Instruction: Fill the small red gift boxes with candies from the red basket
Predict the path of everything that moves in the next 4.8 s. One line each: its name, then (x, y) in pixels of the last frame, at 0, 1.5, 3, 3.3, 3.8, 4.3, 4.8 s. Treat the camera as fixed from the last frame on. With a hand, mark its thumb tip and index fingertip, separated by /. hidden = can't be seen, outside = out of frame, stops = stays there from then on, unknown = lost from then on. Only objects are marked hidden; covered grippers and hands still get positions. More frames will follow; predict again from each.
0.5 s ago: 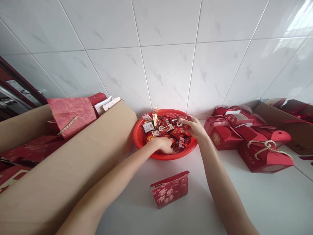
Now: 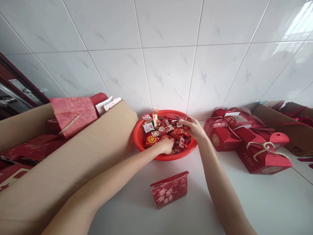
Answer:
left hand: (172, 156)/(173, 145) (161, 131)/(165, 128) (167, 131)/(165, 127) (160, 133)/(161, 133) (162, 128)/(170, 125) (171, 123)/(165, 125) (175, 122)/(170, 125)

